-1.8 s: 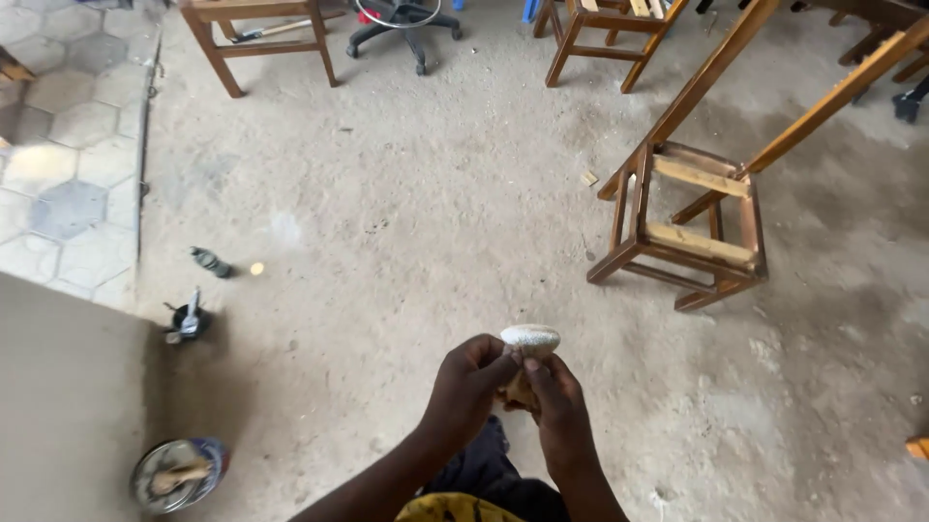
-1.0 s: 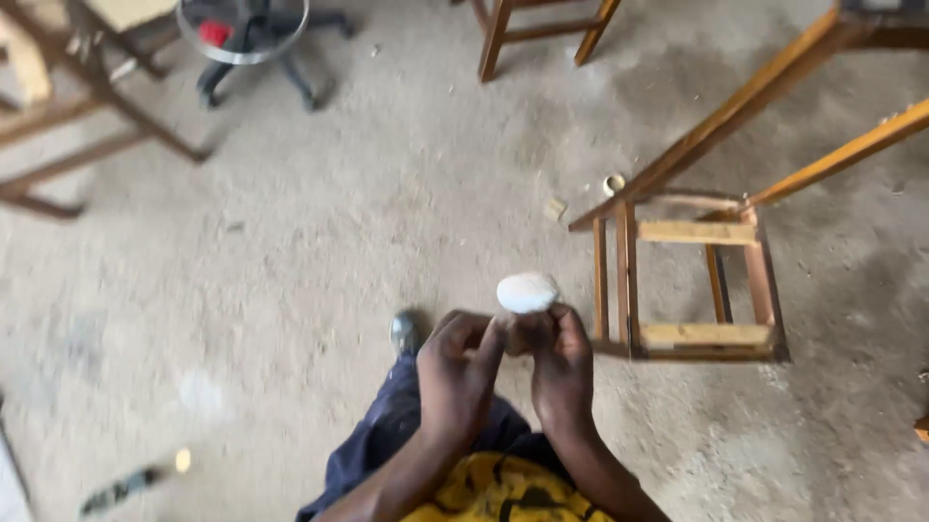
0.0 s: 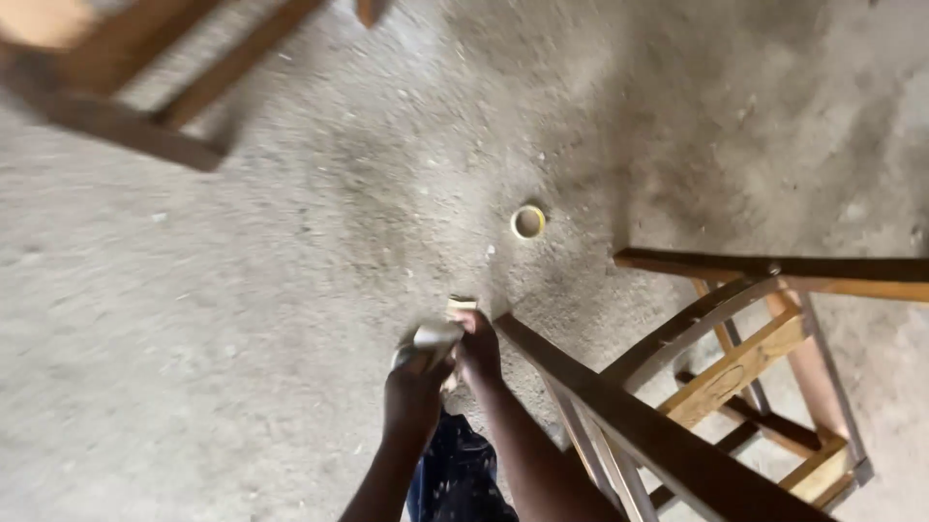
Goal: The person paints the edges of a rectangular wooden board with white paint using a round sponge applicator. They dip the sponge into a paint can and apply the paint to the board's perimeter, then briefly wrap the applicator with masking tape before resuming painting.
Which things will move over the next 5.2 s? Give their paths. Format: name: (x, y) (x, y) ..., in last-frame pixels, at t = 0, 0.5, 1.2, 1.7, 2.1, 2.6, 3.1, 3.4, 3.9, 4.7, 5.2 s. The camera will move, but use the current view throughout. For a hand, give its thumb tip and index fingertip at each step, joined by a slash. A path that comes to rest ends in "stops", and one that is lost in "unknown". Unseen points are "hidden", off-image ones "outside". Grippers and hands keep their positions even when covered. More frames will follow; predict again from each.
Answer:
round white cloth-covered sponge applicator: (436, 339) (470, 277) outside hidden hidden outside outside outside outside outside outside
roll of masking tape: (528, 222) (524, 231) outside hidden hidden hidden outside outside outside outside outside
left hand: (450, 360)/(453, 358) (478, 290)/(474, 298) outside unknown
right hand: (451, 327)/(451, 312) (508, 259)/(511, 247) outside unknown

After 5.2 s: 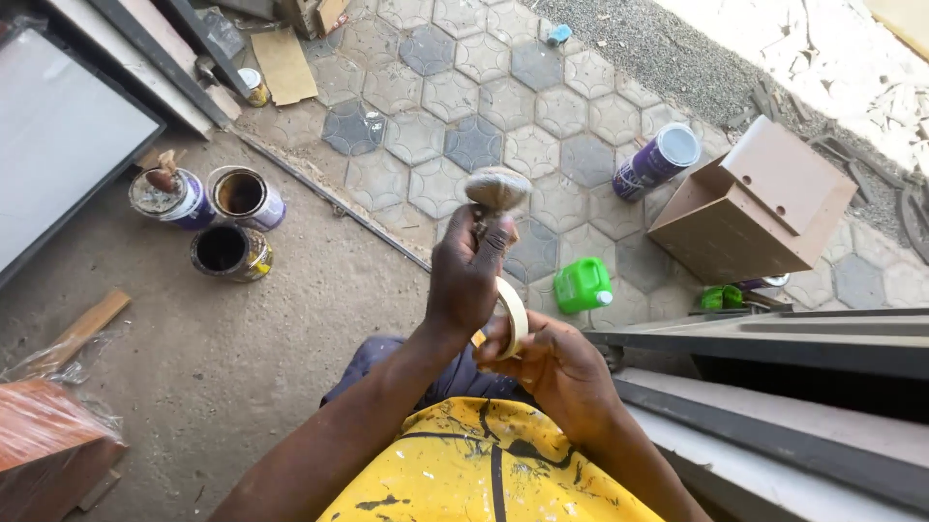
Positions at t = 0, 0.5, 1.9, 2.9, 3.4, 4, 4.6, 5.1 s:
round white cloth-covered sponge applicator: (498, 191) (537, 32) outside outside outside outside outside outside
roll of masking tape: (502, 319) (533, 168) (536, 75) (573, 7) outside outside outside outside
left hand: (505, 222)/(504, 236) (540, 61)/(542, 81) outside outside outside outside outside outside
right hand: (524, 339)/(493, 340) (566, 190)/(564, 186) (545, 88)/(516, 90) (591, 3)/(555, 21) outside outside outside outside

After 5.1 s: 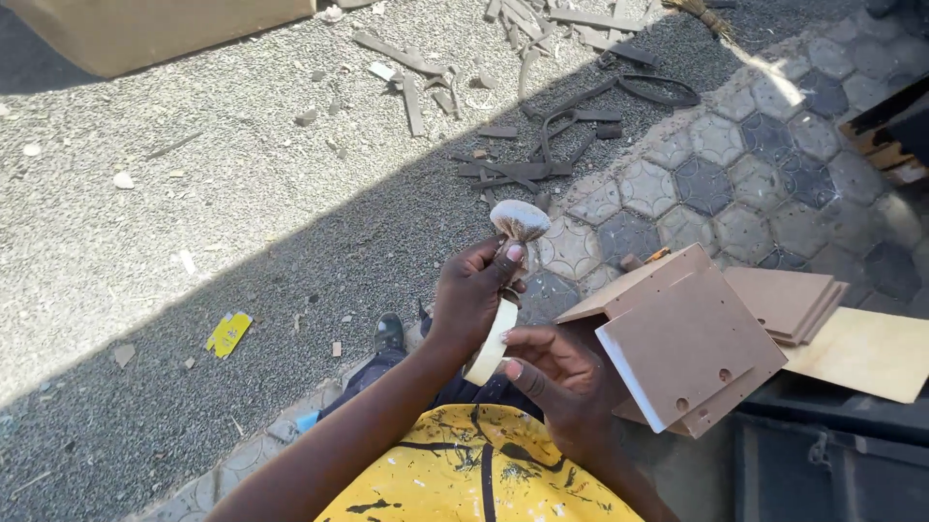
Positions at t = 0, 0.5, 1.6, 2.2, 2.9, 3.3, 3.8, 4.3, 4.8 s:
round white cloth-covered sponge applicator: (518, 223) (577, 93) (785, 196) (786, 177) (769, 170) (773, 138) (758, 147) (757, 159) (754, 176)
roll of masking tape: (492, 338) (581, 197) (772, 229) (766, 222) (750, 194) (723, 182) (717, 198) (720, 196) (726, 204)
left hand: (520, 248)/(521, 270) (566, 114)/(556, 114) (765, 198)/(757, 199) (766, 180)/(760, 180) (732, 183)/(741, 183) (746, 141)/(740, 155) (728, 155)/(726, 151) (733, 163)/(735, 151) (733, 186)/(733, 175)
right hand: (507, 366)/(508, 341) (592, 188)/(594, 192) (744, 228)/(764, 238) (755, 229)/(780, 240) (722, 198)/(746, 206) (728, 175)/(737, 178) (731, 192)/(724, 193) (733, 180)/(726, 181) (740, 184)/(725, 189)

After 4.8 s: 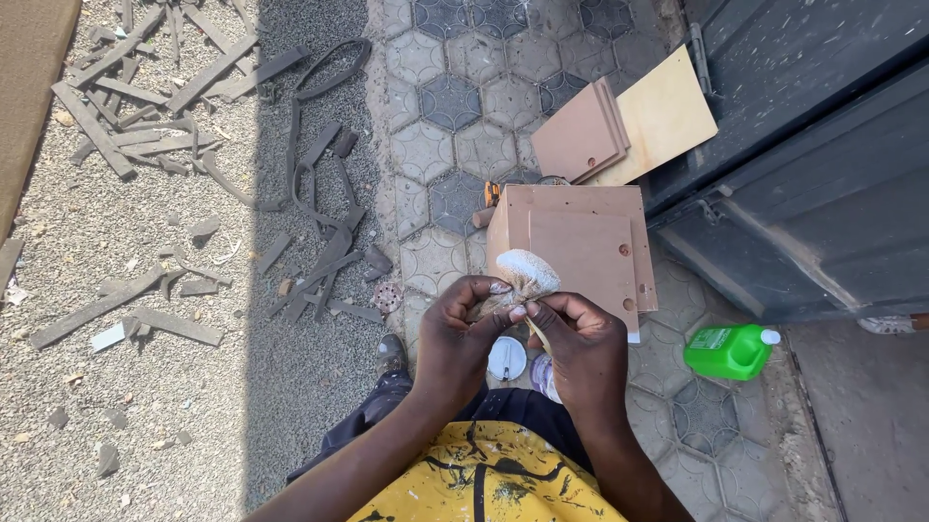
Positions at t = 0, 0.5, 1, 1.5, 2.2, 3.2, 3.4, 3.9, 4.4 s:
round white cloth-covered sponge applicator: (525, 276) (530, 281) (551, 301) (573, 336) (556, 311) (538, 235) (535, 239) (563, 271) (580, 277)
roll of masking tape: (539, 331) (544, 347) (518, 319) (512, 296) (530, 241) (561, 340) (554, 327) (537, 365) (562, 361)
left hand: (524, 309)/(511, 287) (541, 318)/(522, 282) (536, 316)/(538, 296) (551, 347)/(558, 323) (526, 310)/(539, 297) (491, 271)/(500, 258) (499, 273)/(502, 257) (529, 307)/(518, 305) (549, 304)/(549, 310)
right hand: (527, 303)/(520, 310) (526, 307)/(528, 314) (529, 335)/(525, 313) (561, 336)/(530, 331) (515, 290)/(498, 274) (618, 396)/(550, 384) (571, 358)/(579, 277) (557, 339)/(539, 329) (574, 315)/(557, 323)

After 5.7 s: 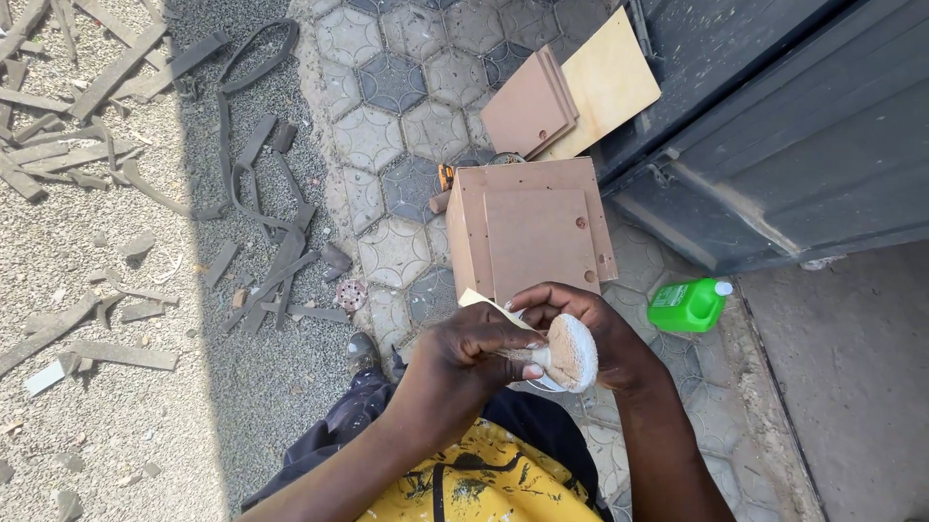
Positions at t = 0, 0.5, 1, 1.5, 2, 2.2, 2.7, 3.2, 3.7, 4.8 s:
round white cloth-covered sponge applicator: (566, 354) (564, 354) (545, 351) (542, 272) (539, 276) (525, 267) (467, 215) (478, 185) (484, 108) (414, 135)
roll of masking tape: (491, 309) (530, 268) (557, 269) (532, 372) (507, 368) (506, 347) (460, 296) (471, 239) (510, 170) (466, 167)
left hand: (542, 372)/(547, 340) (521, 366)/(547, 340) (506, 325)/(504, 319) (504, 304)/(514, 277) (501, 314)/(508, 288) (495, 304)/(496, 289) (434, 242)/(442, 229) (454, 216)/(465, 196) (485, 114)/(491, 111) (417, 145)/(407, 135)
right hand: (536, 335)/(512, 310) (550, 295)/(525, 295) (555, 325)/(535, 312) (564, 357)/(524, 314) (533, 322)/(513, 319) (519, 304)/(509, 306) (469, 259)/(462, 261) (470, 207)/(460, 220) (531, 154)/(526, 157) (455, 176)/(461, 175)

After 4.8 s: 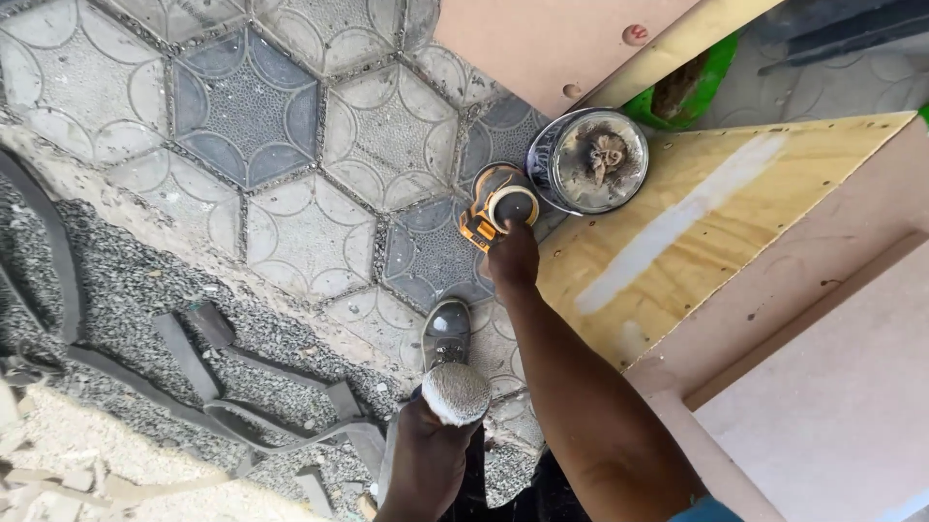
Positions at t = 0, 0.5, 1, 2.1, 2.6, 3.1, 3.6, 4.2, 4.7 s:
round white cloth-covered sponge applicator: (454, 394) (766, 486) outside (843, 410) (813, 408) (818, 418) (831, 424) (876, 439) outside
roll of masking tape: (511, 209) (704, 272) hidden hidden hidden hidden hidden hidden hidden
left hand: (480, 412)/(455, 438) outside outside outside outside outside outside outside outside/(910, 317)
right hand: (506, 241)/(507, 219) outside outside (847, 412)/(836, 402) (827, 404)/(817, 397) (839, 422)/(821, 410) (840, 435)/(833, 428) (892, 436)/(891, 444) outside

